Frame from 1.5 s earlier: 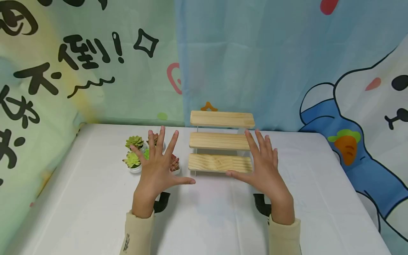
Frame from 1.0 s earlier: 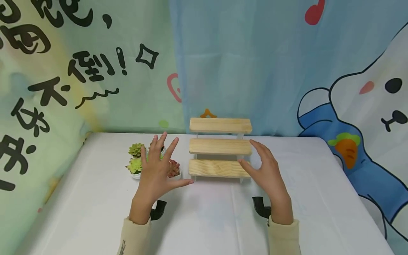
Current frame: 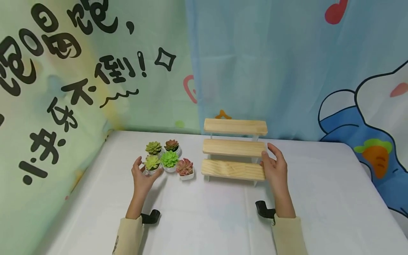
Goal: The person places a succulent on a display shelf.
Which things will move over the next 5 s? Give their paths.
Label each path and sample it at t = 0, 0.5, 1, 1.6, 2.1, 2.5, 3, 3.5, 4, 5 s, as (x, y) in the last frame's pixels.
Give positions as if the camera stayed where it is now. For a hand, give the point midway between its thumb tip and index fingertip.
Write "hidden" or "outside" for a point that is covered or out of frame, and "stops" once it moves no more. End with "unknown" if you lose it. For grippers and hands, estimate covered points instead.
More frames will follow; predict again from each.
yellow-green succulent in round white pot: (152, 165) (152, 164) (151, 165) (146, 166) (149, 161) (158, 154) (178, 148) (193, 139) (204, 124) (217, 117)
left hand: (168, 161) (169, 161) (169, 161) (164, 163) (168, 159) (175, 152) (193, 146) (208, 138) (219, 124) (232, 116)

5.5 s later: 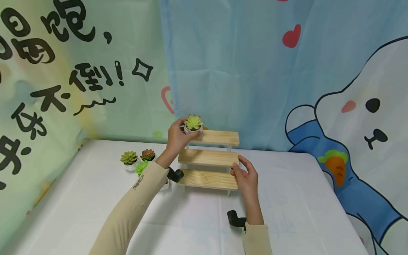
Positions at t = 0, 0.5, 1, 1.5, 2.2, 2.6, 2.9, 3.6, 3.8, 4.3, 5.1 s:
left hand: (208, 125) (207, 125) (206, 124) (194, 136) (171, 161) (171, 171) (173, 174) (176, 174) stops

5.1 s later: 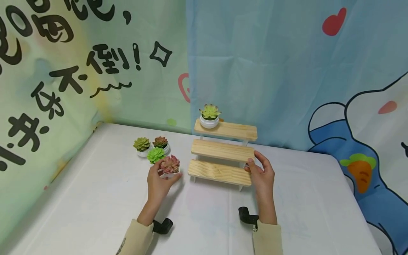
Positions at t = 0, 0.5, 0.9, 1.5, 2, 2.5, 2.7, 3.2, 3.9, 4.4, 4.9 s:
pink succulent in square white pot: (170, 166) (173, 162) (177, 156) (195, 142) (211, 135) (223, 133) (228, 135) (235, 129) (238, 126) (238, 124) (239, 123)
left hand: (188, 163) (190, 160) (195, 154) (212, 143) (227, 137) (239, 134) (244, 136) (250, 130) (253, 126) stops

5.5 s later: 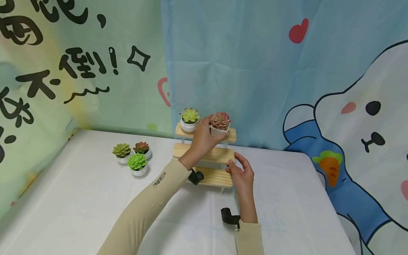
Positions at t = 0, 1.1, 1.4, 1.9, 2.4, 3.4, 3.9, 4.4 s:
left hand: (232, 124) (217, 141) (204, 148) (176, 157) (155, 160) stops

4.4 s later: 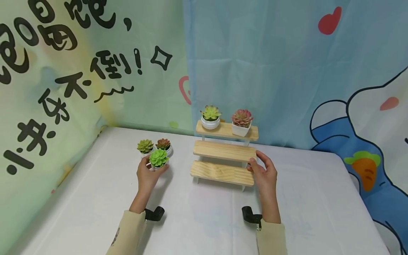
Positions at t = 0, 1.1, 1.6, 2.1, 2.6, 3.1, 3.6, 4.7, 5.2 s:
bright green succulent in round white pot: (159, 159) (176, 154) (186, 149) (195, 144) (205, 142) (209, 140) stops
left hand: (176, 158) (192, 153) (202, 147) (212, 143) (220, 141) (224, 140) (223, 140) (223, 141) (212, 141)

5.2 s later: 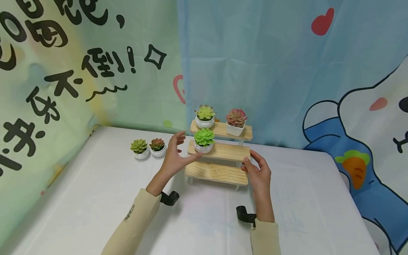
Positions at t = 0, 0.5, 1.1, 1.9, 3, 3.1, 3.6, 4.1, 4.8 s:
olive-green succulent in round white pot: (140, 149) (140, 149) (140, 149) (139, 148) (139, 149) (138, 148) (140, 151) (159, 160) (181, 167)
left hand: (207, 141) (188, 144) (158, 142) (156, 145) (158, 147) (158, 147) (160, 149) (178, 157) (198, 164)

